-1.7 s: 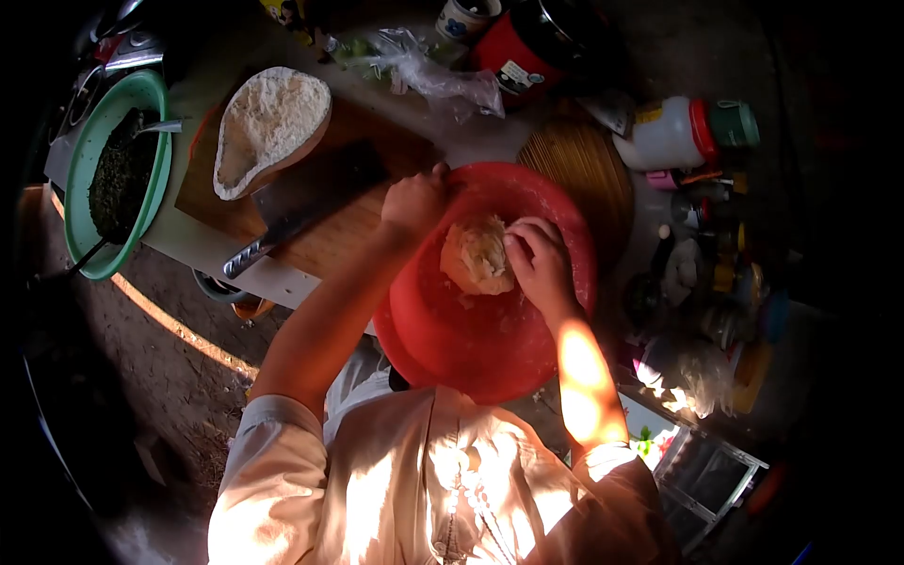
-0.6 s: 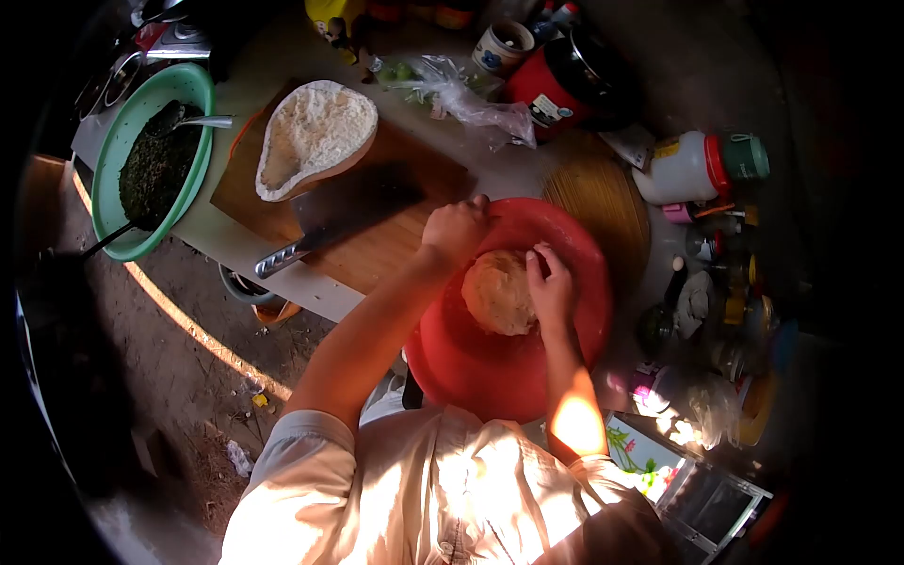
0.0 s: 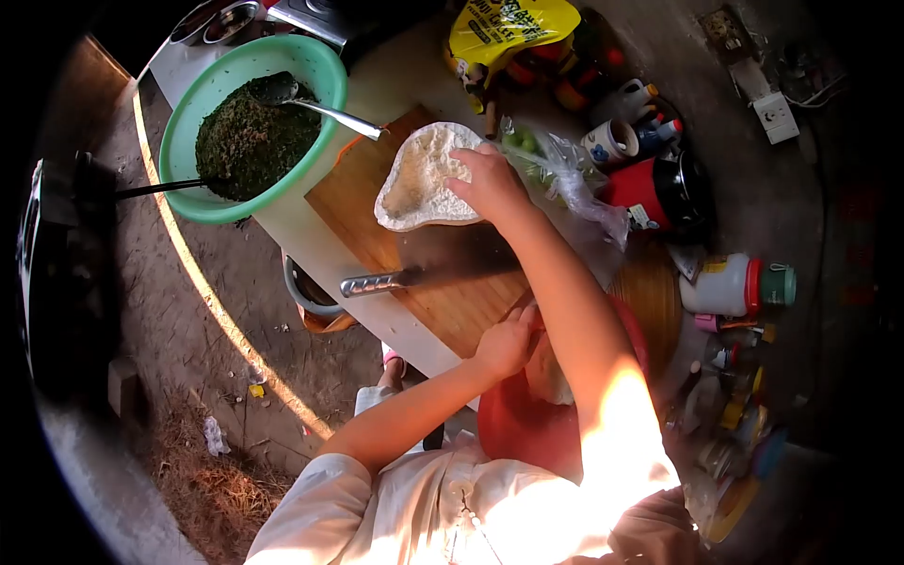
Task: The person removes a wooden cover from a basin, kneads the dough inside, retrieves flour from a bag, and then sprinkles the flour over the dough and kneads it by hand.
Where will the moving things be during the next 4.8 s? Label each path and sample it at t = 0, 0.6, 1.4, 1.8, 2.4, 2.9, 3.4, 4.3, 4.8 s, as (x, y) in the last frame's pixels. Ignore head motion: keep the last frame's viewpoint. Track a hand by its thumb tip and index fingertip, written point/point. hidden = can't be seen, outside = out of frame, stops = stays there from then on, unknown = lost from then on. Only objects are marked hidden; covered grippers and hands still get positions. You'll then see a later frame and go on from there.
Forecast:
red plastic basin: (558, 388) (566, 383) (570, 390) (574, 390) (576, 386) (574, 382) (571, 390) stops
lump of dough: (552, 371) (552, 371) (552, 371) (552, 371) (557, 400) (549, 369) (561, 412) (560, 411) (554, 377)
right hand: (454, 182)/(458, 162) (551, 234)/(548, 236) (642, 404)/(642, 388) (603, 346)/(595, 344) (559, 414)/(576, 396) (543, 339)/(552, 327) (571, 442)/(583, 430) (558, 432)/(568, 426) (528, 359)/(536, 344)

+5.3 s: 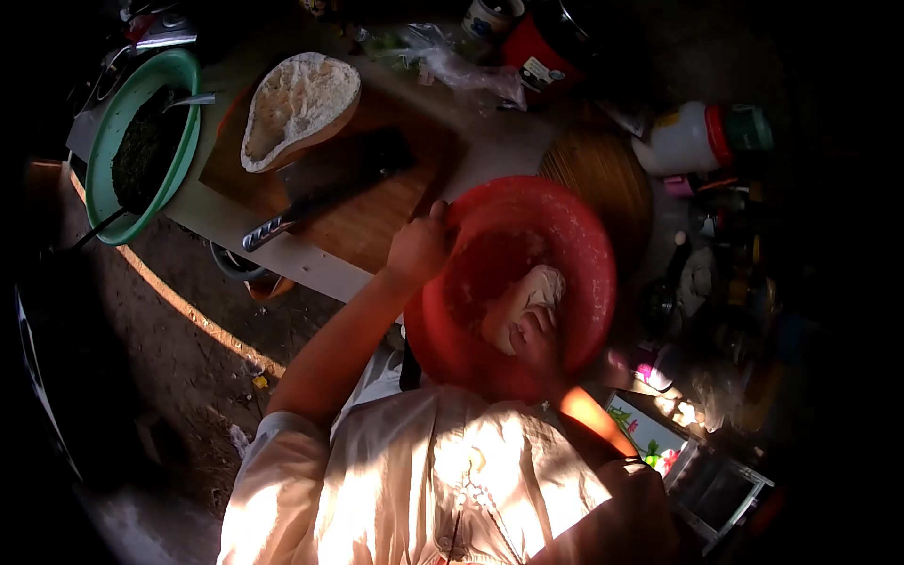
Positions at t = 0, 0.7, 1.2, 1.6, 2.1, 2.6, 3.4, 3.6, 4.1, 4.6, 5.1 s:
red plastic basin: (508, 290) (517, 286) (515, 283) (519, 276) (518, 288) (526, 281) (515, 283) (513, 279) (512, 281) (512, 279) (512, 287)
lump of dough: (523, 309) (508, 277) (497, 299) (498, 275) (503, 314) (509, 270) (487, 290) (487, 292) (494, 275) (491, 289) (492, 279)
left hand: (455, 229)/(439, 214) (457, 224)/(440, 209) (456, 223)/(441, 209) (457, 226)/(445, 215) (461, 232)/(446, 221) (458, 228)/(448, 218) (427, 261)/(420, 264) (483, 196)/(461, 186) (485, 198)/(468, 182) (484, 203)/(464, 191) (483, 199)/(467, 184)
right hand: (510, 327)/(515, 323) (551, 232)/(547, 229) (491, 288)/(504, 290) (492, 234)/(499, 233) (491, 316)/(498, 307) (507, 222)/(507, 223) (497, 261)/(518, 246) (474, 272)/(492, 244) (500, 212)/(508, 219) (476, 275)/(489, 264) (495, 244)/(497, 251)

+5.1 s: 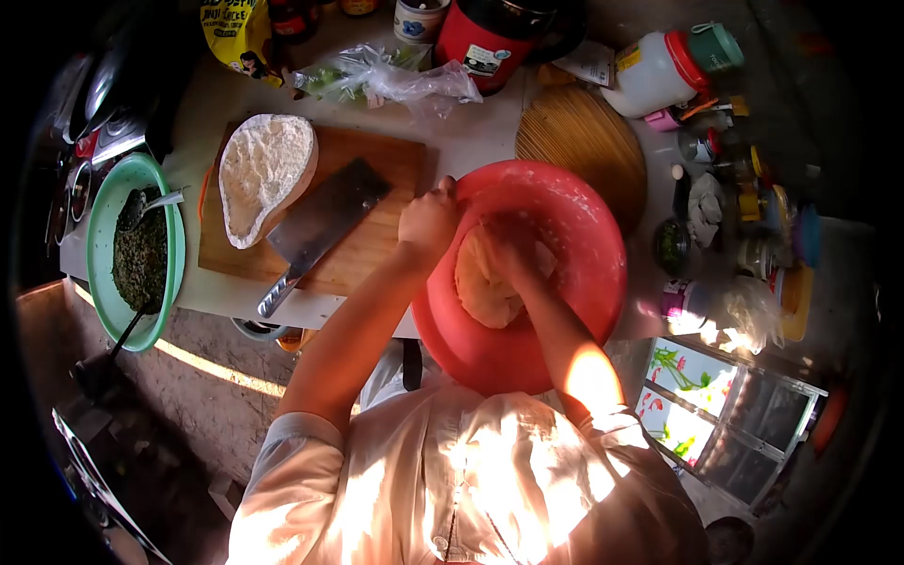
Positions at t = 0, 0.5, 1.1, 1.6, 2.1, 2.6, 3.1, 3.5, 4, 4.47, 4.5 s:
lump of dough: (499, 274) (502, 305) (498, 302) (507, 314) (512, 308) (522, 316) (538, 298) (544, 274) stops
left hand: (466, 202)/(447, 192) (475, 208)/(451, 197) (474, 203)/(452, 191) (478, 206)/(454, 195) (454, 222)/(438, 201) (456, 225)/(437, 203) (441, 227)/(421, 207) (443, 237)/(424, 224) stops
right hand: (492, 239)/(497, 244) (464, 301)/(471, 282) (482, 286)/(492, 283) (470, 287)/(472, 274) (513, 339)/(497, 293) (503, 330)/(501, 296) (547, 287)/(557, 262) (482, 222)/(504, 204) (452, 332)/(450, 306) (445, 323)/(442, 298) (450, 332)/(445, 308)

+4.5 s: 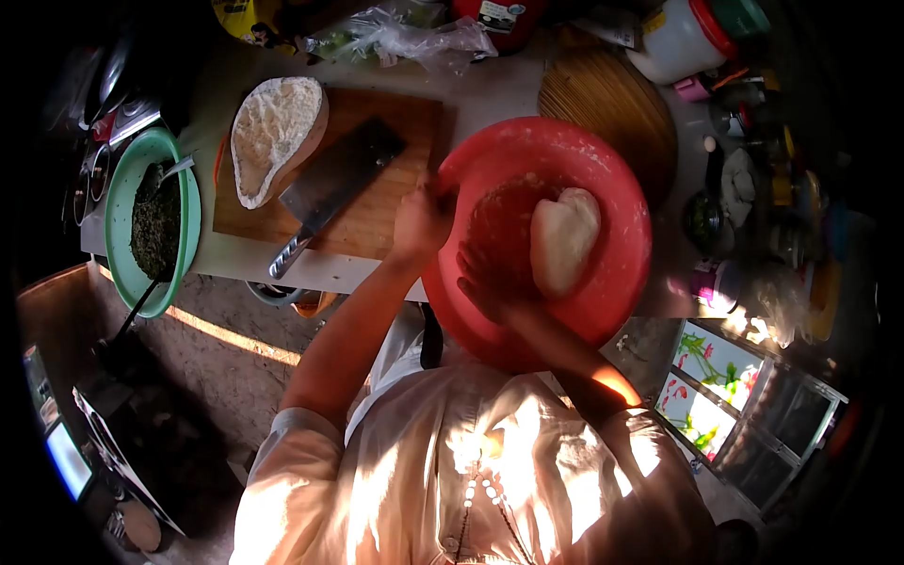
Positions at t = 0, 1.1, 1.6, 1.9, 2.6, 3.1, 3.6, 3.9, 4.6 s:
red plastic basin: (535, 246) (539, 247) (540, 247) (540, 244) (543, 242) (544, 241) (547, 258) (552, 260) (551, 248)
lump of dough: (564, 242) (564, 242) (564, 242) (564, 242) (564, 242) (564, 242) (564, 235) (535, 245) (501, 243)
left hand: (451, 193)/(435, 188) (454, 190)/(440, 186) (457, 187)/(443, 180) (459, 187)/(444, 182) (456, 189)/(443, 185) (456, 199)/(442, 196) (448, 222)/(436, 229) (477, 198)/(464, 212) (499, 177)/(477, 179)
right hand: (467, 300)/(464, 275) (466, 278)/(470, 241) (474, 284)/(481, 257) (467, 263)/(475, 231) (467, 272)/(477, 236) (474, 236)/(485, 211) (594, 230)/(601, 233) (538, 255)/(548, 250) (515, 192)/(526, 193)

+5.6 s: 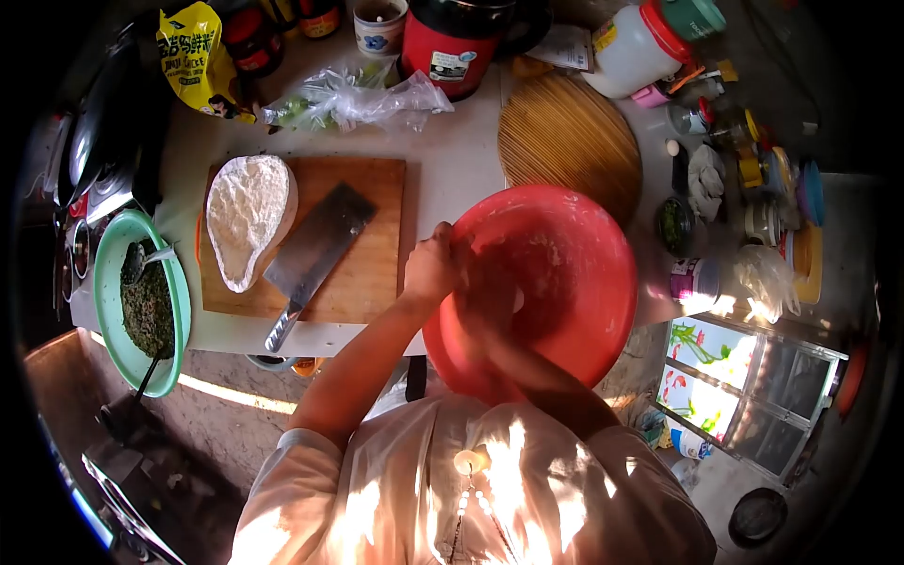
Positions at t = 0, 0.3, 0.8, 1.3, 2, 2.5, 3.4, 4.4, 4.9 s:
lump of dough: (484, 299) (494, 285) (507, 348) (496, 294) (506, 346) (499, 300) (506, 325) (536, 354) (557, 294)
left hand: (466, 239)/(447, 242) (466, 237)/(446, 239) (471, 236)/(450, 233) (473, 236)/(452, 237) (476, 236)/(454, 232) (480, 232)/(456, 228) (487, 236)/(464, 233) (448, 243)/(429, 239) (421, 273)/(406, 270)
right hand: (459, 278)/(473, 249) (478, 242)/(490, 235) (513, 332)/(520, 336) (468, 264)/(478, 258) (501, 341)/(501, 322) (477, 247)/(485, 245) (490, 291)/(491, 280) (543, 343)/(542, 309) (503, 327)/(506, 298)

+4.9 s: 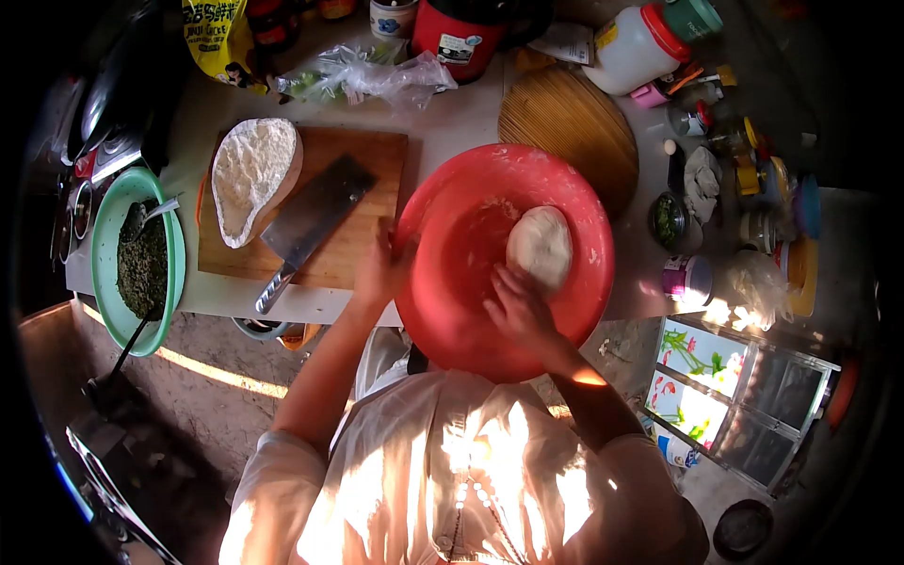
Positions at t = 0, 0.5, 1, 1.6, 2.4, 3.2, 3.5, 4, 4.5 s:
red plastic basin: (504, 263) (504, 260) (507, 262) (511, 260) (512, 259) (507, 276) (506, 287) stops
left hand: (416, 235)/(401, 234) (431, 210)/(409, 201) (432, 209)/(412, 202) (431, 212)/(412, 204) (426, 219)/(409, 212) (416, 310)/(409, 307) (436, 217)/(419, 210) (432, 215)/(418, 216) (431, 211)/(415, 210)
right hand: (494, 298)/(498, 269) (461, 263)/(480, 230) (465, 303)/(482, 266) (445, 258)/(458, 228) (437, 251)/(453, 226) (451, 331)/(449, 299) (442, 331)/(441, 297) (426, 299)/(437, 270) (442, 325)/(446, 295)

